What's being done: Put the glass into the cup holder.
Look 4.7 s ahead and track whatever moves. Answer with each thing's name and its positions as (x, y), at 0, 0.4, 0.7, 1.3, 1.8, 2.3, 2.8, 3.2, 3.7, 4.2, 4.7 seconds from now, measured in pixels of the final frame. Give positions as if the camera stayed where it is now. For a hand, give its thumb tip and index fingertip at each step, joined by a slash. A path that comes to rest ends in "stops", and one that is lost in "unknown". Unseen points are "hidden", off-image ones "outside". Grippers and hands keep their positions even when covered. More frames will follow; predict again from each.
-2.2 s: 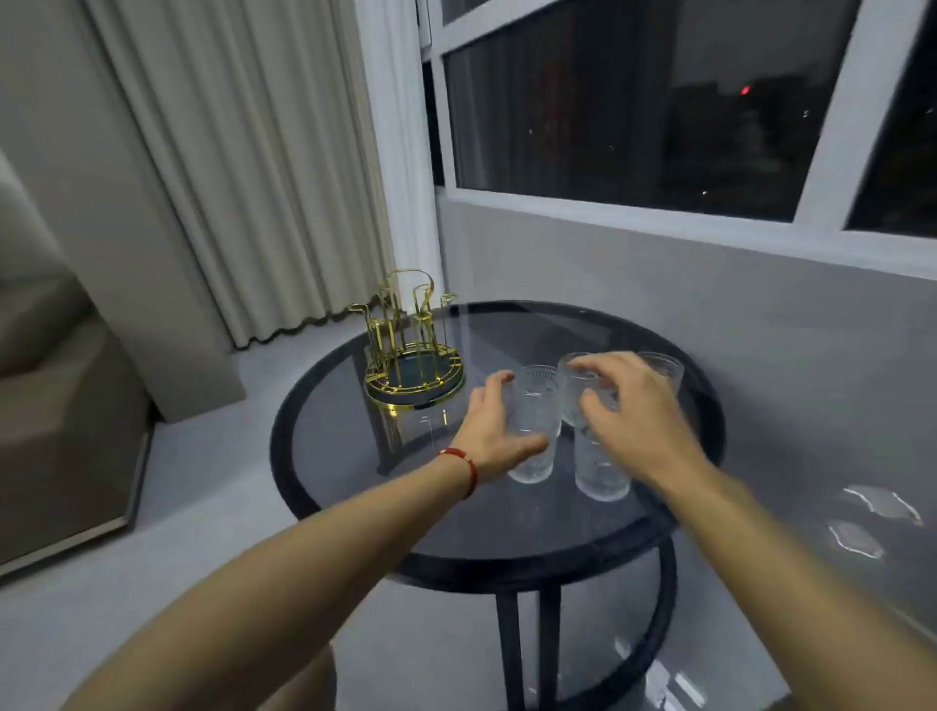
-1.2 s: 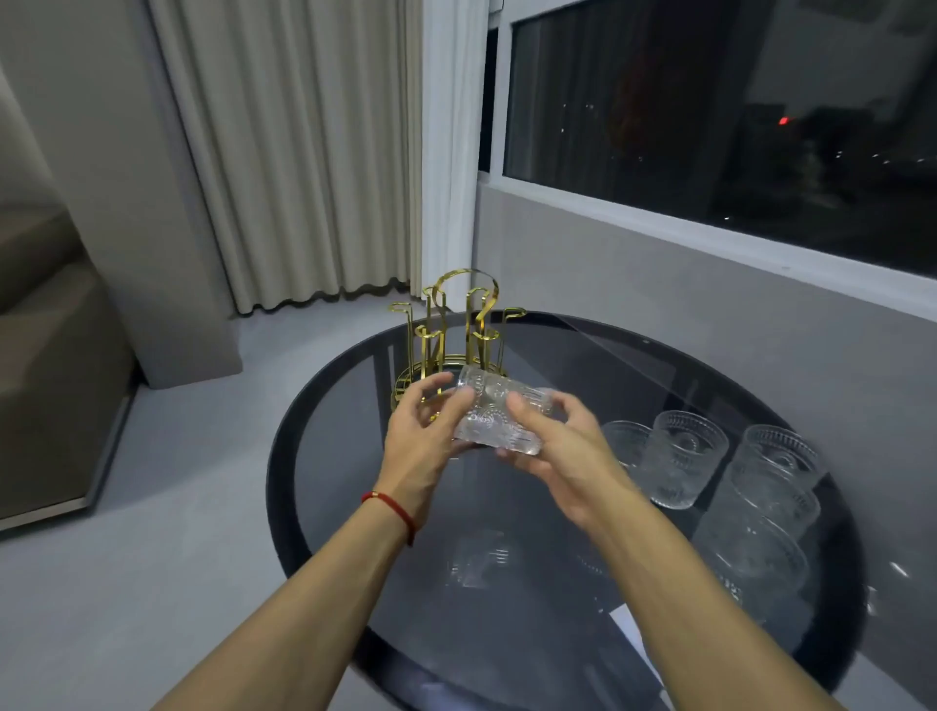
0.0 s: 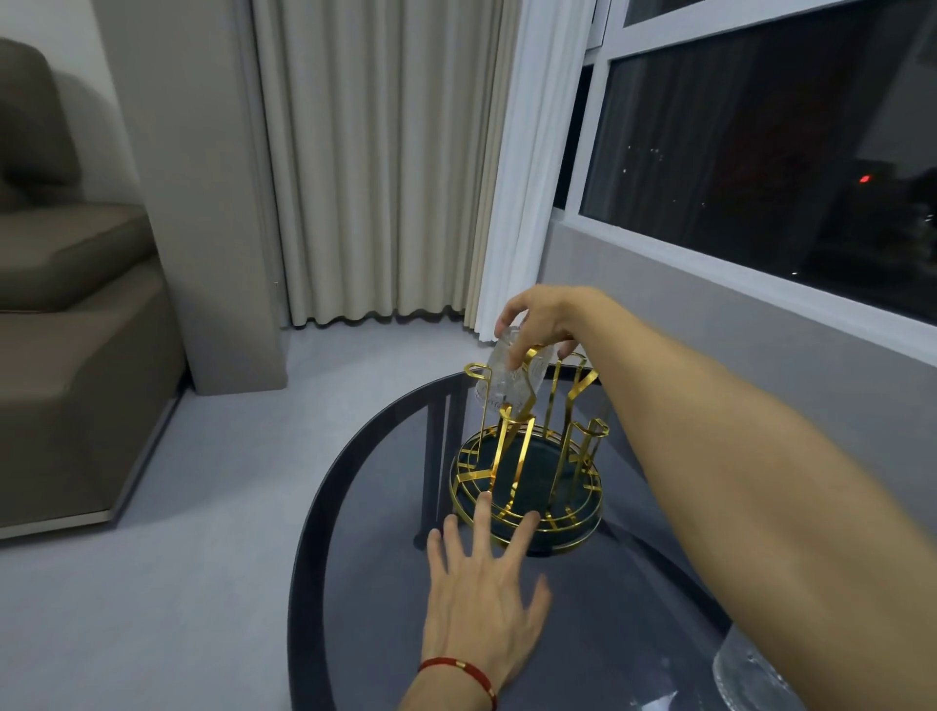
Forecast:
clear ribbed glass: outside outside outside outside outside (706, 526) (640, 311) (575, 360) (572, 382) stops
left hand: (546, 568)/(532, 502) (540, 569)/(529, 505) (538, 569)/(530, 505) outside outside (627, 543)/(585, 498) (538, 582)/(528, 506) (540, 584)/(529, 504) (535, 580)/(528, 504) (531, 577)/(524, 507) (731, 684)/(672, 557)
right hand: (506, 368)/(496, 337) (516, 335)/(500, 318) (581, 366)/(573, 345) outside outside (761, 506)/(760, 458) (649, 291)/(678, 255) (579, 330)/(573, 307) (567, 369)/(561, 354) (637, 330)/(612, 332) outside/(930, 645)

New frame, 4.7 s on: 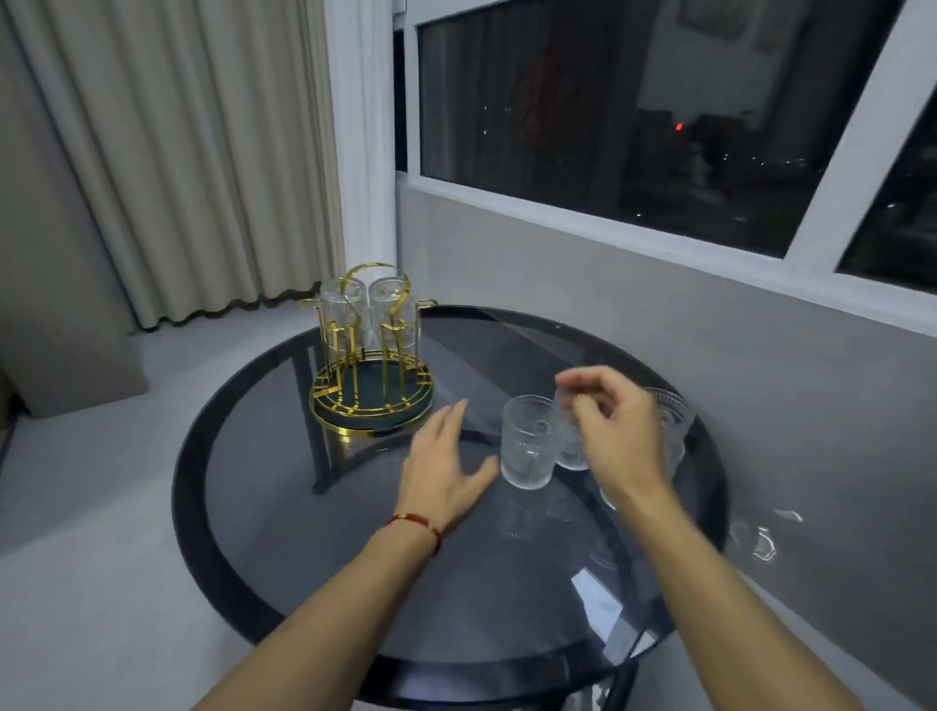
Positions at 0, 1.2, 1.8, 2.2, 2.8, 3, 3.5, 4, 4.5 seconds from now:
clear ribbed glass: (529, 441) (444, 402) (294, 267) (309, 312) (311, 337) stops
clear ribbed glass: (654, 454) (654, 454) (654, 454) (654, 454) (654, 454) (654, 454) (654, 454) (646, 470) (512, 463)
left hand: (494, 456)/(459, 397) (376, 404)/(375, 394) (392, 452)/(370, 402) (388, 444)/(370, 404) (380, 430)/(368, 405) (380, 434)/(373, 410) (449, 458)/(436, 404) (647, 502)/(619, 428) (539, 461)/(487, 413)
right hand: (579, 403)/(555, 382) (453, 392)/(468, 382) (275, 246)/(299, 204) (285, 293)/(300, 257) (300, 320)/(310, 303) (324, 336)/(316, 308) (559, 457)/(543, 430) (689, 448)/(660, 443) (568, 468)/(547, 453)

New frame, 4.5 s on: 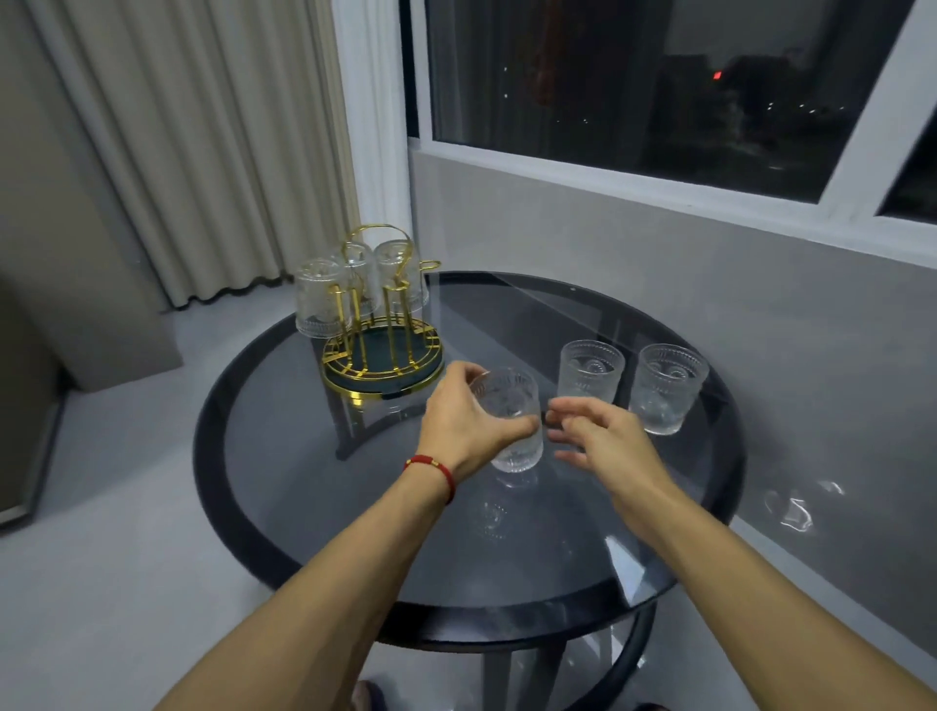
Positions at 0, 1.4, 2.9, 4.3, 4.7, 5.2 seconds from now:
clear ribbed glass: (511, 419) (432, 262) (429, 281) stops
clear ribbed glass: (666, 387) (666, 387) (666, 387) (454, 375) (380, 271) (359, 301)
left hand: (538, 417)/(488, 371) (420, 411)/(406, 378) (540, 413)/(529, 349) (414, 353)/(392, 338) (399, 403)/(380, 366) (396, 407)/(381, 372)
right hand: (571, 425)/(549, 411) (424, 240)/(446, 205) (641, 413)/(757, 377) (449, 370)/(458, 362) (360, 273)/(395, 214) (327, 292)/(354, 247)

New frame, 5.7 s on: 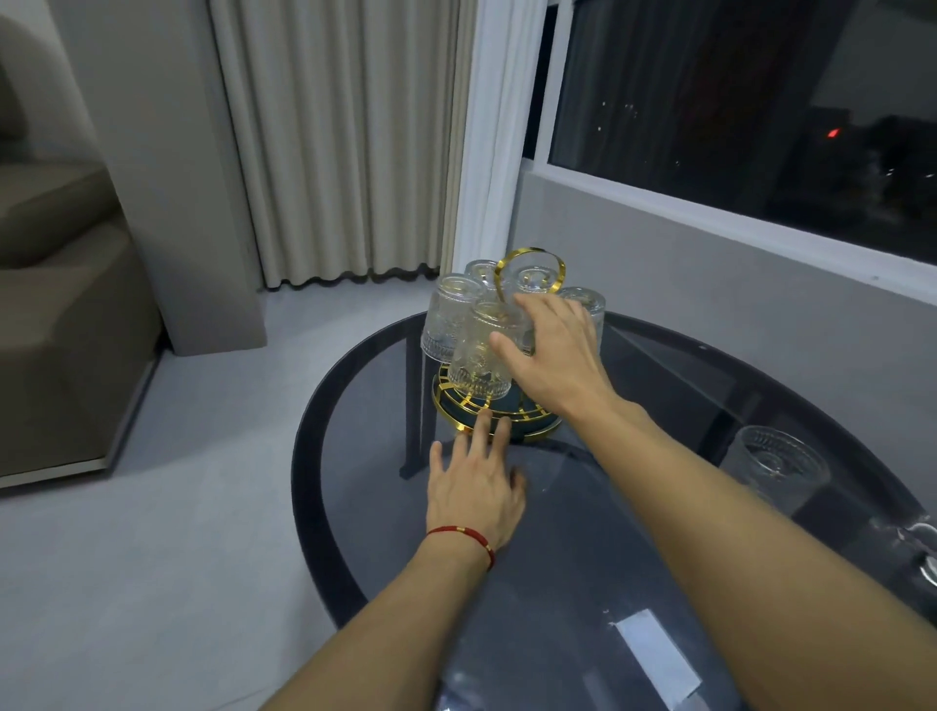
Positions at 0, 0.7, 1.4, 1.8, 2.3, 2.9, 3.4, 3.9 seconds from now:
clear ribbed glass: (772, 469) (763, 482) (635, 458) (617, 376) (571, 325) (543, 359) (537, 359) (538, 351)
left hand: (517, 464)/(502, 414) (613, 513)/(622, 434) (635, 416)/(586, 402) (535, 444)/(519, 420) (540, 466)/(513, 408) (537, 469)/(511, 408) (523, 462)/(498, 403) (505, 448)/(491, 399)
right hand: (495, 332)/(513, 300) (733, 511)/(808, 468) (669, 454)/(636, 444) (620, 367)/(666, 331) (560, 304)/(598, 254) (529, 333)/(530, 302) (519, 339)/(535, 308) (532, 334)/(552, 285)

